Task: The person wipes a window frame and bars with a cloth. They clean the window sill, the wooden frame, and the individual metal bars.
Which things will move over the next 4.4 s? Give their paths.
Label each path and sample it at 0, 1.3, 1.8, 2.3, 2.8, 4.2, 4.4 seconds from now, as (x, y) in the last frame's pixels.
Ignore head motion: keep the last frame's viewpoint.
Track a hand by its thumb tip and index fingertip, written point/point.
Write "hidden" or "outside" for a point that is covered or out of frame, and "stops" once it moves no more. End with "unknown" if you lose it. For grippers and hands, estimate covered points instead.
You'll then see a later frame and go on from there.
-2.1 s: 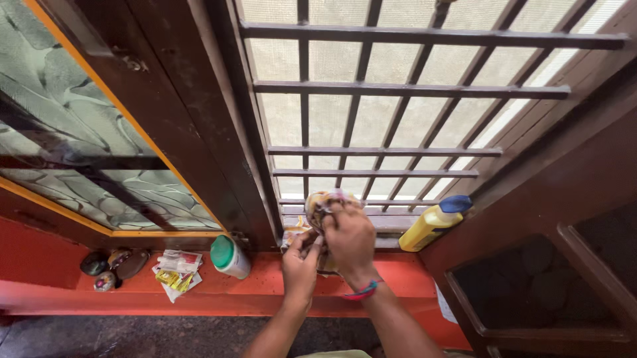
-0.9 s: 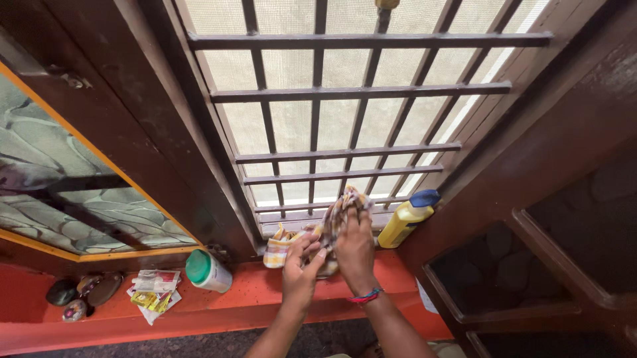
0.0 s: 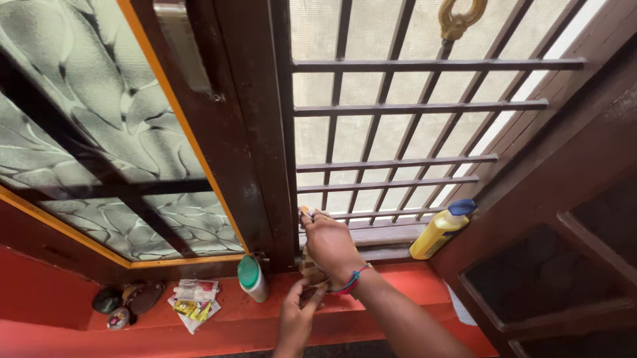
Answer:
yellow and purple checked cloth: (313, 257) (348, 248) (340, 252) (329, 249) (328, 247) (325, 267) (325, 265)
left hand: (322, 288)/(322, 278) (345, 279)/(330, 253) (331, 290)/(319, 282) (339, 279)/(329, 265) (317, 280)/(318, 258) (316, 291)/(316, 285) (317, 292)/(316, 288)
right hand: (311, 228)/(303, 213) (361, 233)/(361, 226) (312, 250)/(310, 243) (311, 238)/(308, 234) (320, 246)/(316, 237) (302, 229)/(305, 229) (303, 228)/(307, 230)

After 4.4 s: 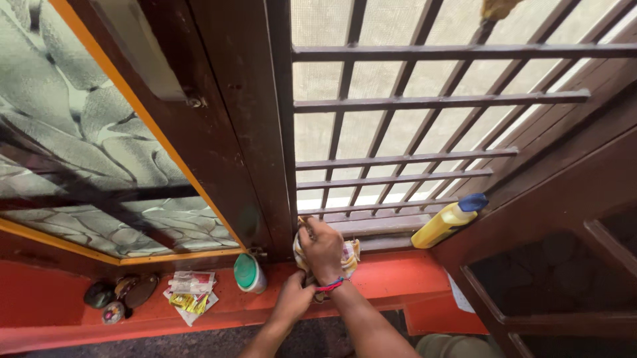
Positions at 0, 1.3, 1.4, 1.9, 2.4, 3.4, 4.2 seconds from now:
yellow and purple checked cloth: (324, 259) (319, 260) (319, 260) (320, 259) (315, 251) (346, 244) (352, 241)
left hand: (316, 284)/(315, 279) (322, 287)/(322, 288) (324, 288)/(325, 291) (327, 289)/(324, 290) (322, 281)/(323, 282) (341, 276)/(341, 244) (330, 249)/(344, 232)
right hand: (302, 223)/(306, 225) (303, 233)/(300, 222) (303, 237)/(299, 224) (307, 234)/(302, 223) (307, 236)/(301, 221) (356, 252)/(360, 236) (369, 232)/(386, 219)

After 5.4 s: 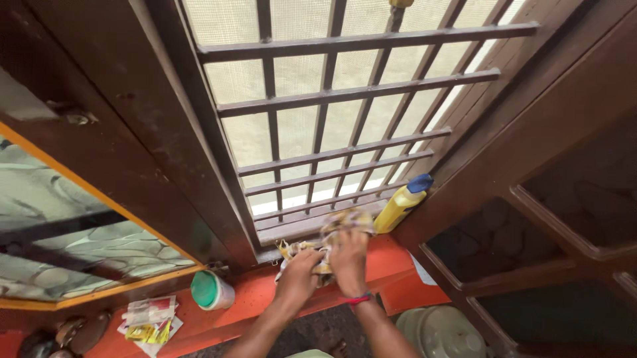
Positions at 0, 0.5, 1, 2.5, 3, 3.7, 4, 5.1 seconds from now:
yellow and purple checked cloth: (326, 243) (282, 255) (302, 251) (301, 263) (309, 280) (313, 257) (334, 262) (339, 246)
left hand: (313, 273)/(323, 253) (271, 293)/(272, 272) (297, 288)/(306, 269) (281, 290)/(270, 272) (295, 297)/(295, 278) (288, 286)/(284, 274) (310, 276)/(307, 263) (311, 261)/(315, 250)
right hand: (336, 241)/(337, 233) (277, 250)/(268, 243) (318, 252)/(316, 241) (331, 257)/(331, 243) (320, 276)/(321, 264) (324, 261)/(318, 255) (349, 268)/(345, 258) (346, 260)/(349, 246)

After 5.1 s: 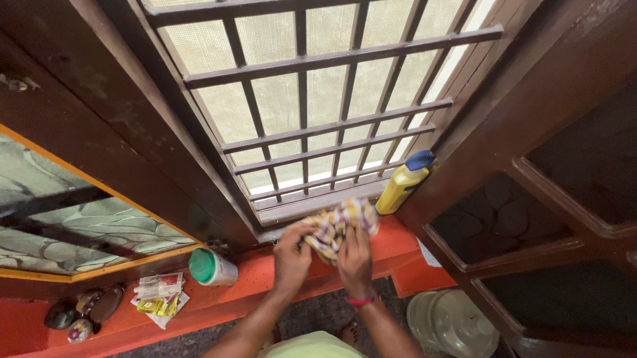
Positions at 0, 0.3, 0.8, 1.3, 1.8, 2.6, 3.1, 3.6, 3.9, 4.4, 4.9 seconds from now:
yellow and purple checked cloth: (338, 227) (316, 213) (309, 222) (273, 225) (278, 235) (275, 208) (298, 220) (288, 212) (277, 204) (257, 194) (273, 197)
left hand: (310, 241)/(314, 230) (311, 228)/(296, 210) (290, 224)/(293, 207) (269, 265)/(267, 246) (273, 267)/(282, 269) (263, 253)/(266, 247) (260, 256)/(266, 251) (288, 247)/(269, 216) (270, 251)/(257, 226) (253, 257)/(243, 232) (269, 247)/(254, 219)
right hand: (345, 241)/(349, 227) (324, 215)/(331, 201) (322, 217)/(322, 215) (275, 223)/(270, 212) (279, 224)/(271, 221) (265, 230)/(272, 229) (300, 212)/(294, 203) (290, 225)/(292, 214) (280, 224)/(273, 207) (258, 185)/(252, 183) (278, 220)/(275, 215)

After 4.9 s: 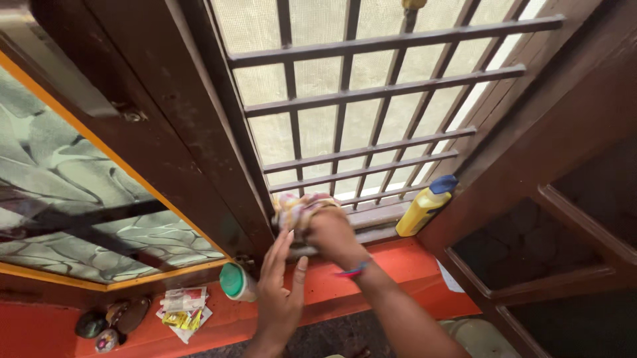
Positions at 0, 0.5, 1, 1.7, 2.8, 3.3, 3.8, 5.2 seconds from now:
yellow and purple checked cloth: (304, 213) (313, 201) (320, 201) (296, 191) (348, 205) (539, 52) (493, 53) (524, 33)
left hand: (303, 260)/(290, 233) (299, 242)/(290, 219) (302, 255)/(293, 229) (288, 262)/(280, 236) (342, 229)/(328, 195) (562, 63)/outside (580, 10)/outside (477, 105)/(522, 12)
right hand: (308, 235)/(304, 231) (299, 214)/(301, 199) (322, 216)/(317, 210) (296, 192)/(290, 175) (340, 226)/(326, 219) (426, 228)/(419, 223) (450, 239)/(441, 238) (567, 43)/(632, 5)

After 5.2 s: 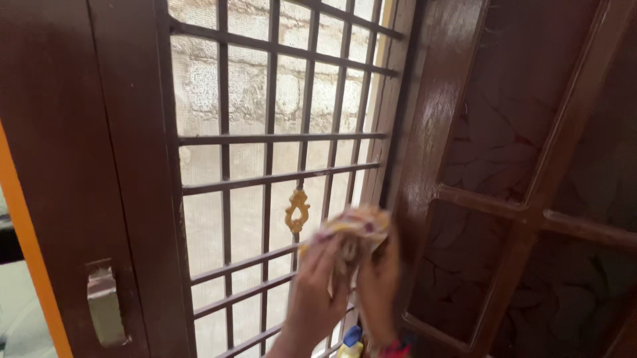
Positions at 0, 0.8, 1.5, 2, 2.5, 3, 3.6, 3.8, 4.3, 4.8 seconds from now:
yellow and purple checked cloth: (346, 237) (317, 171) (363, 103) outside outside outside outside outside outside outside
left hand: (340, 272)/(340, 233) (295, 135)/(251, 108) (302, 133)/(264, 127) outside outside outside outside outside outside outside
right hand: (364, 238)/(380, 220) (340, 125)/(345, 110) (400, 55)/(418, 22) outside outside outside outside outside outside outside

